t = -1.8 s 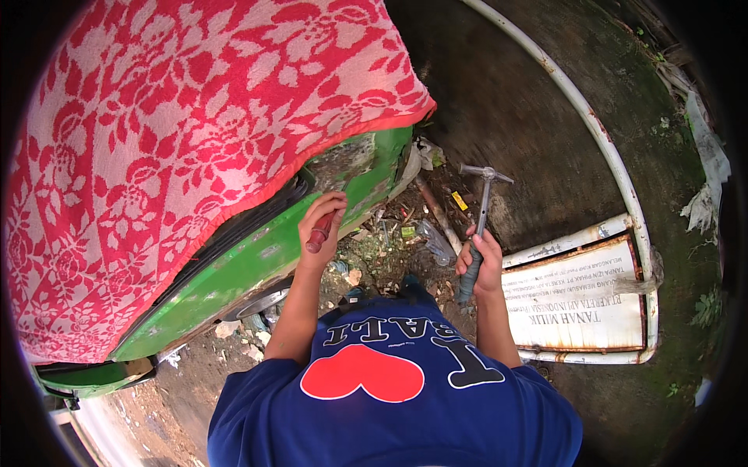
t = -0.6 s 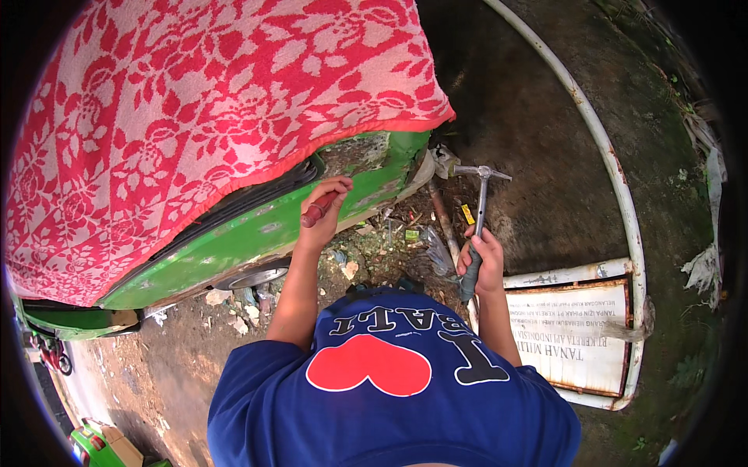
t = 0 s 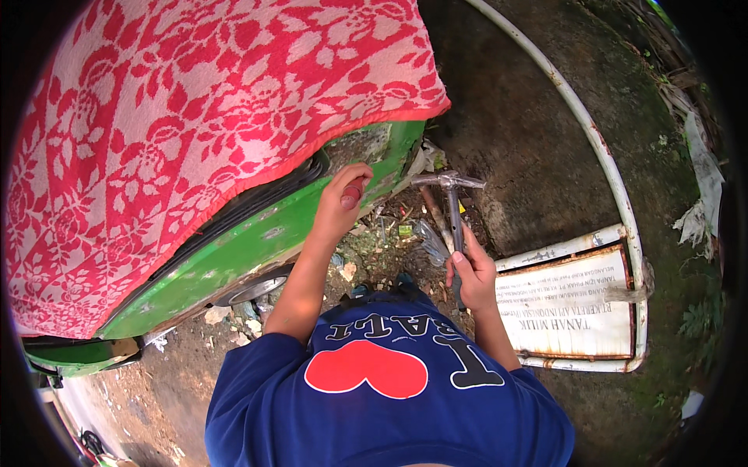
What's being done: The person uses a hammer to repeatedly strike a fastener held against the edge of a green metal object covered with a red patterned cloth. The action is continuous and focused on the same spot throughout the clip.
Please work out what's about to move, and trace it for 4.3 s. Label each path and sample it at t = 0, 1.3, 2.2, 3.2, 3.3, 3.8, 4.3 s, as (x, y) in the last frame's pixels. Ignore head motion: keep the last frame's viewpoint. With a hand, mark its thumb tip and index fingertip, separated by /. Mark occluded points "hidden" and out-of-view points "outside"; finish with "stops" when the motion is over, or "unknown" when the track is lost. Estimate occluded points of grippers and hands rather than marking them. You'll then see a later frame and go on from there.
red-handled screwdriver: (352, 193) (349, 203) (349, 217) (416, 203) (406, 203) (362, 216) (352, 225)
metal hammer: (455, 222) (471, 235) (470, 234) (493, 240) (497, 240) (481, 215) (461, 234)
left hand: (364, 187)/(369, 173) (364, 195)/(366, 187) (364, 202)/(364, 195) (411, 200)/(419, 191) (404, 196)/(413, 186) (373, 208)/(380, 196) (355, 221)/(369, 210)
right hand: (457, 254)/(457, 226) (462, 262)/(461, 246) (462, 262)/(461, 246) (479, 266)/(480, 252) (484, 266)/(485, 253) (475, 241)/(472, 229) (449, 255)/(449, 242)

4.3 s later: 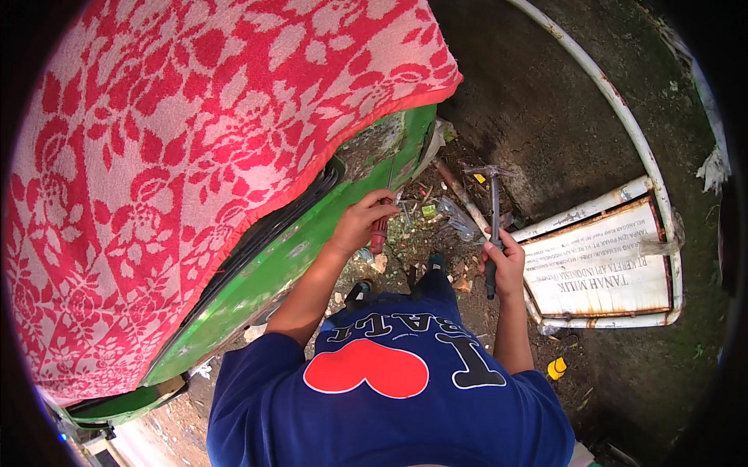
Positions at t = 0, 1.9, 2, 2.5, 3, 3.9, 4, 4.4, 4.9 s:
red-handled screwdriver: (380, 229) (365, 230) (364, 230) (366, 226) (365, 223) (367, 223) stops
metal hammer: (496, 217) (371, 291) (371, 292) (374, 297) (367, 280) (357, 289) (383, 263) (366, 301) (393, 276)
left hand: (382, 223)/(396, 210) (372, 222)/(375, 216) (371, 223)/(374, 217) (374, 216)/(377, 211) (373, 214)/(375, 208) stops
right hand: (487, 242)/(485, 228) (397, 311)/(390, 293) (397, 312)/(390, 294) (398, 318)/(392, 302) (392, 306)/(383, 288) (389, 306)/(381, 289) (404, 290)/(400, 271) (394, 319)/(385, 302) (414, 303)/(411, 285)

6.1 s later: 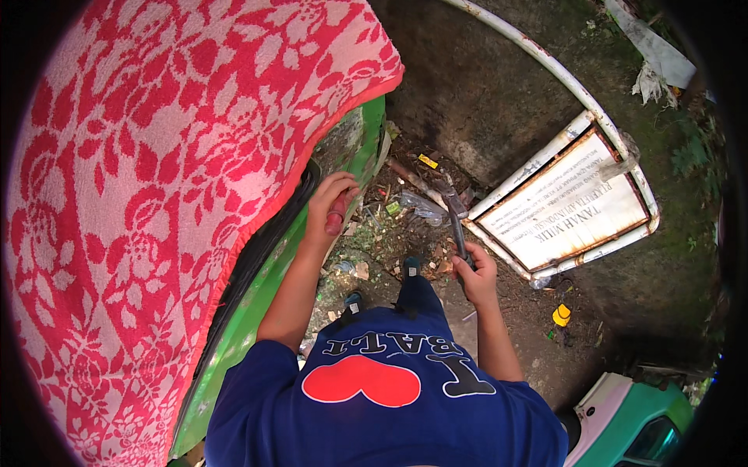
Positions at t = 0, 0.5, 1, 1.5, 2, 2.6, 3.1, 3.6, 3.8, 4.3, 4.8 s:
red-handled screwdriver: (338, 211) (346, 198) (353, 198) (347, 189) (404, 166) (416, 170) (421, 163) (418, 161) (417, 162) (421, 159) (424, 146)
metal hammer: (456, 224) (459, 177) (462, 149) (464, 138) (464, 142) (480, 136) (474, 141) (473, 143) (472, 143) (471, 144) (511, 178)
left hand: (355, 191)/(353, 183) (361, 176)/(359, 168) (362, 169)/(361, 163) (358, 156)/(354, 154) (404, 144)/(405, 137) (421, 142)/(403, 154) (424, 132)/(410, 146) (422, 132)/(407, 144) (422, 133)/(407, 145) (425, 131)/(408, 143) (420, 125)/(410, 132)
right hand: (453, 259)/(454, 248) (466, 202)/(462, 195) (477, 172)/(470, 166) (480, 162)/(474, 157) (481, 164)/(475, 162) (489, 157)/(488, 164) (487, 163)/(486, 171) unknown

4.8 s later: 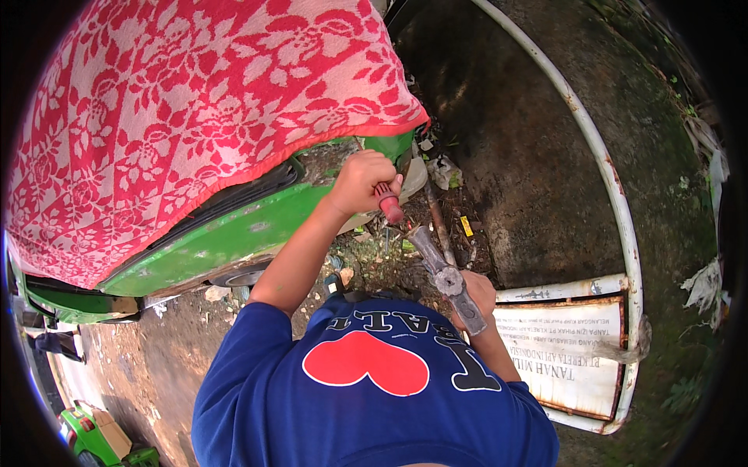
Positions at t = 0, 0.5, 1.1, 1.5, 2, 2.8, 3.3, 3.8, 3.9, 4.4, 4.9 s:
red-handled screwdriver: (387, 201) (382, 208) (378, 204) (381, 197) (373, 202) (375, 200) (369, 202) (369, 200) (368, 200) (373, 201) (377, 206)
metal hammer: (450, 284) (451, 246) (443, 243) (424, 254) (453, 247) (452, 248) (447, 243) (440, 240) (439, 240) (441, 272) (453, 236)
left hand: (398, 181)/(380, 182) (394, 186)/(375, 187) (392, 181)/(371, 182) (395, 178)/(375, 180) (388, 181)/(367, 182) (388, 178)/(368, 180) (383, 179)/(362, 183) (384, 176)/(362, 180) (384, 177)/(362, 180) (384, 176)/(364, 180) (389, 184)/(369, 185)
right hand: (442, 292)/(448, 275) (451, 282)/(451, 270) (445, 280)/(447, 268) (443, 286)/(446, 271) (452, 282)/(449, 270) (450, 284)/(450, 271) (448, 280)/(448, 269) (444, 278)/(444, 267) (444, 278)/(444, 267) (441, 284)/(440, 271) (455, 272)/(448, 270)

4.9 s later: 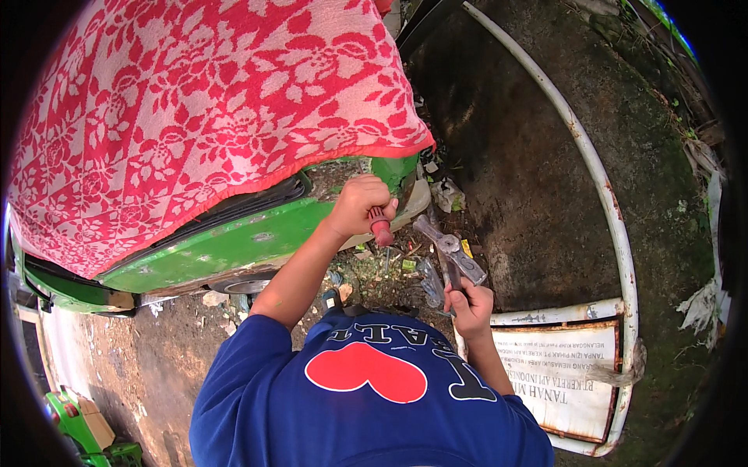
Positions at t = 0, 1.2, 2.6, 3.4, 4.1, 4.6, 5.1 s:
red-handled screwdriver: (380, 224) (394, 216) (398, 223) (396, 218) (387, 218) (393, 212) (386, 217)
metal hammer: (451, 257) (460, 278) (468, 268) (467, 278) (458, 261) (435, 261) (456, 260)
left hand: (393, 204)/(373, 204) (405, 198)/(386, 198) (409, 205)/(391, 204) (407, 200)/(388, 199) (401, 199)/(383, 200) (405, 196)/(387, 196) (400, 199)/(381, 198)

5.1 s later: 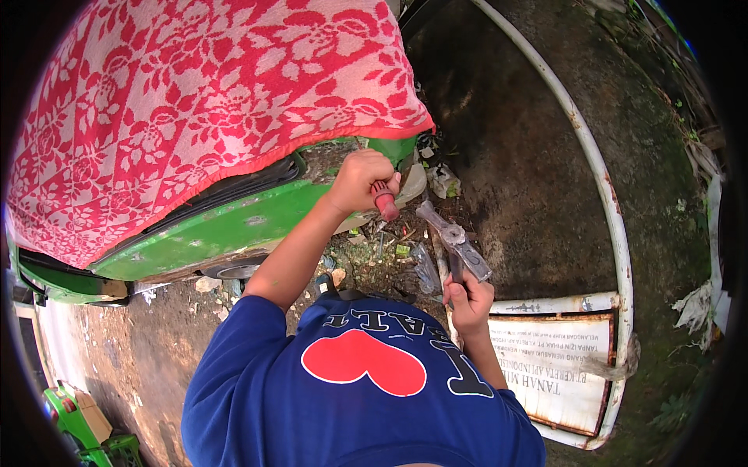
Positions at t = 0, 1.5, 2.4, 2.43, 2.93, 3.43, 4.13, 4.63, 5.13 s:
red-handled screwdriver: (383, 200) (369, 205) (362, 213) (362, 213) (362, 207) (369, 206) (367, 206) (364, 201) (371, 199)
metal hammer: (455, 246) (440, 249) (434, 249) (434, 249) (432, 243) (461, 298) (456, 244) (440, 243) (424, 247)
left hand: (398, 182)/(378, 180) (384, 181)/(361, 183) (378, 188)/(358, 192) (377, 188)/(357, 191) (375, 181)/(355, 184) (382, 179)/(362, 183) (379, 180)/(359, 184) (376, 176)/(356, 181) (383, 178)/(363, 182)
right hand: (452, 282)/(447, 283) (438, 286)/(436, 286) (437, 288)/(438, 289) (436, 288)/(437, 289) (433, 283)/(433, 283) (431, 293)/(433, 285) (448, 282)/(443, 283) (437, 281)/(435, 285) (425, 286)/(429, 281)

